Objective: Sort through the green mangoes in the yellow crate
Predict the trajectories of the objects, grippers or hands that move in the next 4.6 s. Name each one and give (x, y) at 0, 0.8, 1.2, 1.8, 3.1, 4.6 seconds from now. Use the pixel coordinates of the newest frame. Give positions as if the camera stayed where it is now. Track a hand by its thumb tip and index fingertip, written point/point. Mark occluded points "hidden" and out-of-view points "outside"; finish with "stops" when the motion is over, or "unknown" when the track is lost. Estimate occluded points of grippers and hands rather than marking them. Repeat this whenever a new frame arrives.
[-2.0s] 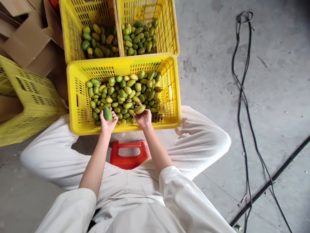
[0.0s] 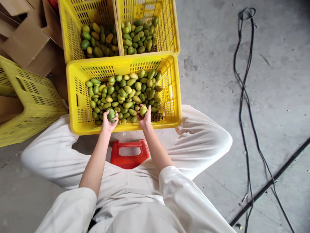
right hand: (149, 103)/(142, 106) (144, 103)/(142, 105) (143, 101)/(139, 105) (143, 103)/(141, 106) stops

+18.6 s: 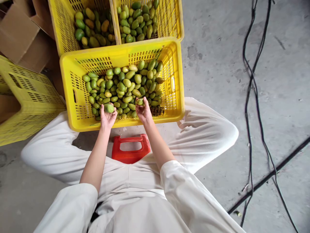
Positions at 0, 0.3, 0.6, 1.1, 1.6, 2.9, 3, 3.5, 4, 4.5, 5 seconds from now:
dark green mango: (109, 108) (107, 108) (109, 107) (110, 111) (110, 112) (112, 111) (114, 111) (112, 117) (115, 112) (112, 117) (113, 111)
left hand: (102, 104)/(108, 103) (101, 103)/(110, 103) (105, 104)/(109, 103) (106, 105)/(109, 105) (108, 105)/(110, 103) (108, 106)/(112, 102) (109, 106)/(112, 103) (113, 107)/(111, 106) (110, 107)/(113, 104) (114, 108)/(110, 106) (108, 106)/(111, 102)

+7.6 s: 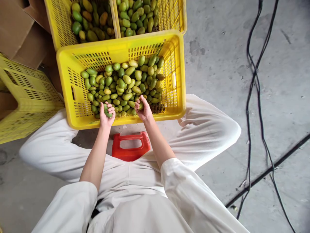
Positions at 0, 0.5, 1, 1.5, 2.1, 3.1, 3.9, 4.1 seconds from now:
left hand: (102, 101)/(106, 103) (104, 101)/(106, 105) (107, 102)/(106, 105) (112, 104)/(110, 105) (113, 105)/(109, 104) (112, 104)/(108, 105) (105, 101)/(107, 102) (106, 101)/(109, 101)

